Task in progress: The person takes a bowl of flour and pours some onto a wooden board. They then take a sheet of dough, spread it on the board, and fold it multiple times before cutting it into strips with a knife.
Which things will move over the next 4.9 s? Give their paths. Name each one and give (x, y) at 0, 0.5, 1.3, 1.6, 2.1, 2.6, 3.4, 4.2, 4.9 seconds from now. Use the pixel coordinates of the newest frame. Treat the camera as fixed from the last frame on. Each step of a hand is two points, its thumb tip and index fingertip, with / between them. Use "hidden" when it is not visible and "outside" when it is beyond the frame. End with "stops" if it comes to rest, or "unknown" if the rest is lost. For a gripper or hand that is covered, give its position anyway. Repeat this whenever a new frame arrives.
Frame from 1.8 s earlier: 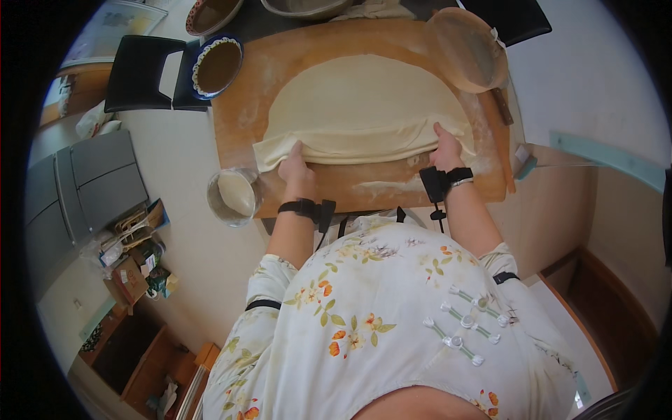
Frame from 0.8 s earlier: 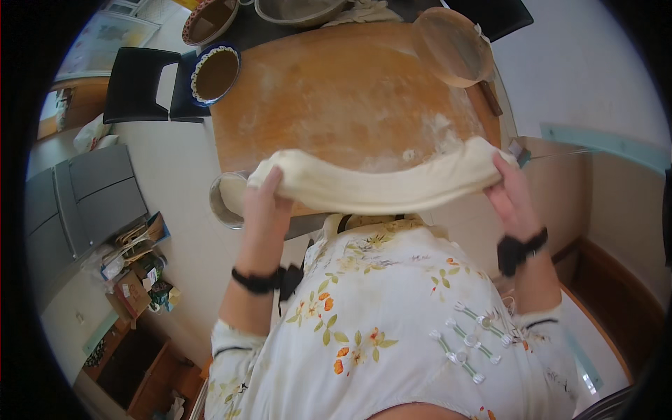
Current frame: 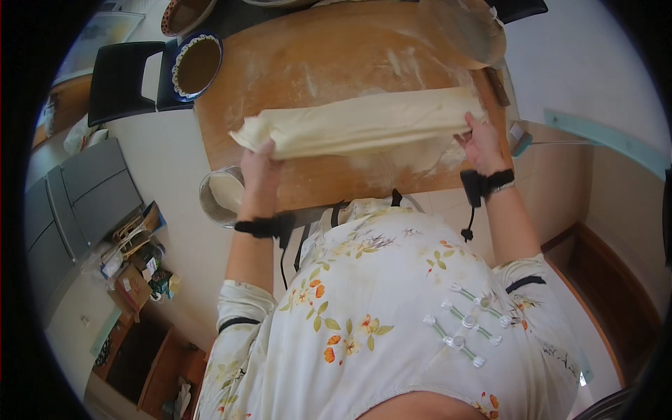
large sheet of dough: (362, 123) (369, 151) (365, 135) (370, 155) (368, 136) (369, 145) (365, 136) (353, 105) (356, 103)
left hand: (271, 140)/(263, 129) (289, 184)/(278, 175) (277, 156)/(267, 144) (291, 187)/(285, 179) (274, 154)/(270, 148) (275, 158)/(269, 146) (278, 166)/(274, 161) (262, 102)/(260, 95) (319, 99)/(321, 78)
right hand: (467, 112)/(464, 109) (469, 156)/(468, 151) (468, 130)/(467, 124) (468, 157)/(468, 154) (466, 129)/(467, 128) (469, 132)/(470, 126) (458, 137)/(457, 137) (444, 84)/(439, 81) (400, 90)/(392, 76)

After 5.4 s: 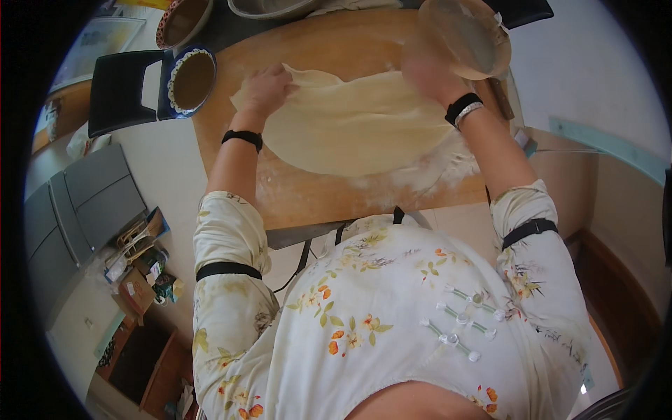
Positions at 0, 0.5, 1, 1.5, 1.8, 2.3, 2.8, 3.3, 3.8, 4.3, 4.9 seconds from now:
large sheet of dough: (355, 119) (354, 111) (353, 109) (354, 106) (355, 100) (352, 120) (354, 106) (353, 105) (353, 105) (353, 106) (354, 118)
left hand: (293, 87)/(288, 81) (325, 177)/(328, 155) (318, 162)/(320, 151) (331, 162)/(331, 152) (327, 144)/(325, 135) (317, 182)/(322, 177) (319, 163)/(319, 144) (303, 164)/(305, 162) (292, 141)/(296, 146) (289, 132)/(289, 128) (282, 168)/(279, 159)
right hand: (412, 72)/(412, 67) (402, 165)/(395, 151) (396, 160)/(394, 149) (389, 158)/(383, 150) (385, 141)/(385, 135) (394, 181)/(392, 177) (407, 149)/(405, 132) (410, 153)/(410, 150) (412, 128)/(409, 132) (415, 115)/(417, 113) (429, 147)/(427, 139)

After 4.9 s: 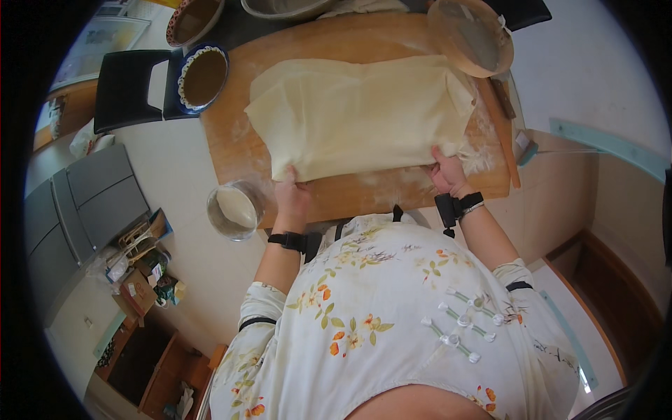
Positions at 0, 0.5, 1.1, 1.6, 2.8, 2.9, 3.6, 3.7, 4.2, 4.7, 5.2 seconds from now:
large sheet of dough: (361, 117) (362, 132) (363, 133) (362, 131) (365, 101) (364, 100) (364, 124) (364, 124) (364, 122) (365, 123) (359, 119)
left hand: (289, 165)/(287, 157) (298, 198)/(299, 193) (310, 201)/(299, 189) (288, 182)/(271, 183) (311, 131)/(303, 112) (326, 135)/(323, 113) (312, 186)/(312, 183) (292, 166)/(289, 161) (267, 133)/(252, 141) (248, 120)/(262, 122) (158, 115)/(173, 110)
right hand: (433, 145)/(431, 138) (432, 178)/(431, 174) (441, 182)/(447, 178) (453, 155)/(454, 162) (433, 119)/(436, 103) (418, 124)/(415, 105) (436, 177)/(433, 171) (443, 155)/(444, 147) (453, 111)/(460, 106) (469, 101)/(466, 96) (543, 81)/(530, 75)

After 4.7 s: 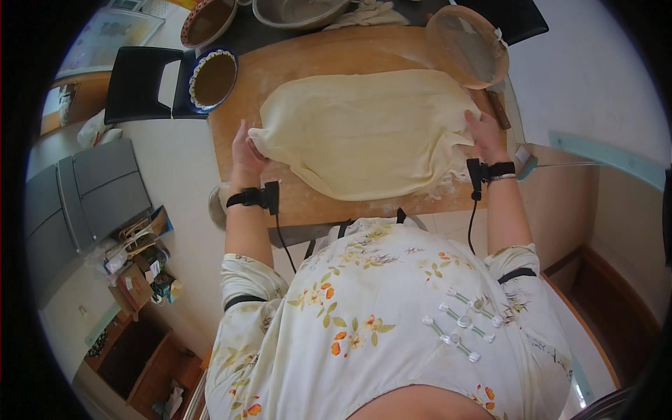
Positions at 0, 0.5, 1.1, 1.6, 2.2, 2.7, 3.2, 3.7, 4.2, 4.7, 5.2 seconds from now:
large sheet of dough: (363, 131) (354, 125) (348, 86) (358, 106) (364, 106) (369, 103) (371, 109) (356, 111) stops
left hand: (253, 122)/(267, 126) (170, 110)/(184, 107) (196, 143)/(204, 143) (240, 148)/(233, 145) (319, 153)/(320, 137) (357, 125)/(357, 122) (349, 139)/(351, 126) (275, 145)/(251, 132) (284, 141)/(261, 131) (322, 77)/(322, 62) (318, 63)/(315, 59)
right hand: (465, 112)/(462, 107) (533, 89)/(522, 84) (512, 114)/(504, 110) (481, 137)/(485, 125) (472, 154)/(482, 146) (485, 124)/(484, 123) (473, 140)/(477, 128) (442, 119)/(453, 109) (449, 103)/(454, 90) (387, 72)/(388, 66) (377, 61)/(381, 57)

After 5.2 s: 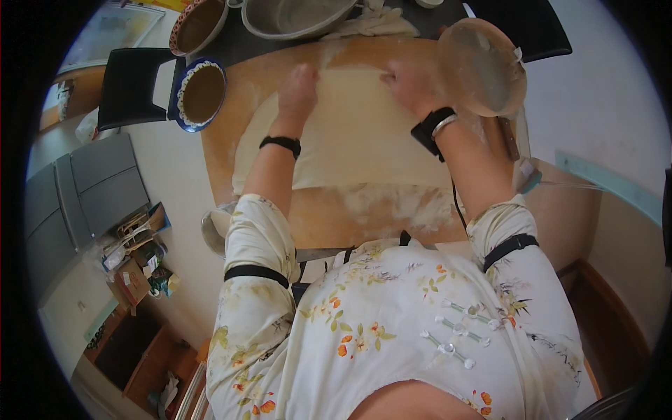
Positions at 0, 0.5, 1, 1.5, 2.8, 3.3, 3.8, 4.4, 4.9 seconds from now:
left hand: (317, 77)/(313, 72) (312, 99)/(314, 98) (311, 108)/(312, 91) (317, 108)/(317, 105) (300, 128)/(299, 124) (299, 143)/(300, 129) (261, 136)/(258, 129) (294, 135)/(293, 127) (283, 201)/(285, 196)
right hand: (382, 78)/(387, 73) (393, 103)/(393, 99) (396, 100)/(394, 85) (386, 109)/(385, 107) (394, 119)/(394, 115) (395, 144)/(397, 122) (430, 132)/(436, 125) (400, 139)/(403, 122) (420, 194)/(420, 194)

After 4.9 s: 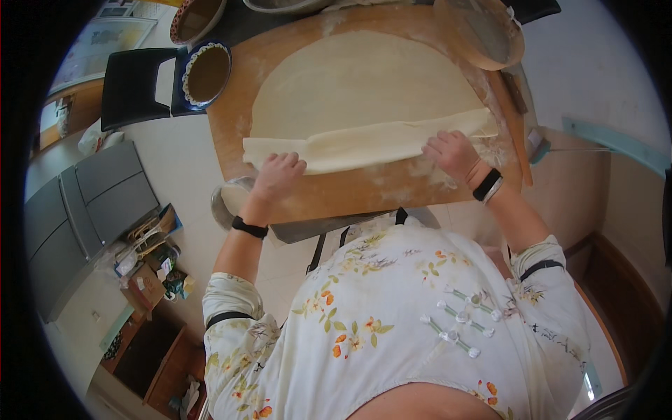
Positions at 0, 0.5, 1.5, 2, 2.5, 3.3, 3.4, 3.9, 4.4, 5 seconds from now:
large sheet of dough: (363, 105) (370, 107) (367, 106) (365, 99) (360, 95) (365, 91) stops
left hand: (294, 171)/(296, 166) (314, 179)/(313, 148) (286, 155)/(292, 153) (254, 142)/(260, 134) (249, 138)/(251, 132) (309, 118)/(297, 93) (316, 125)/(310, 95) (293, 135)/(289, 123) (277, 115)/(272, 112) (276, 106)/(265, 93)
right hand: (433, 151)/(434, 150) (433, 162)/(425, 139) (448, 130)/(445, 132) (462, 115)/(460, 112) (472, 97)/(476, 96) (426, 105)/(427, 82) (418, 108)/(413, 88) (443, 114)/(443, 105) (453, 90)/(456, 84) (452, 88)/(455, 76)

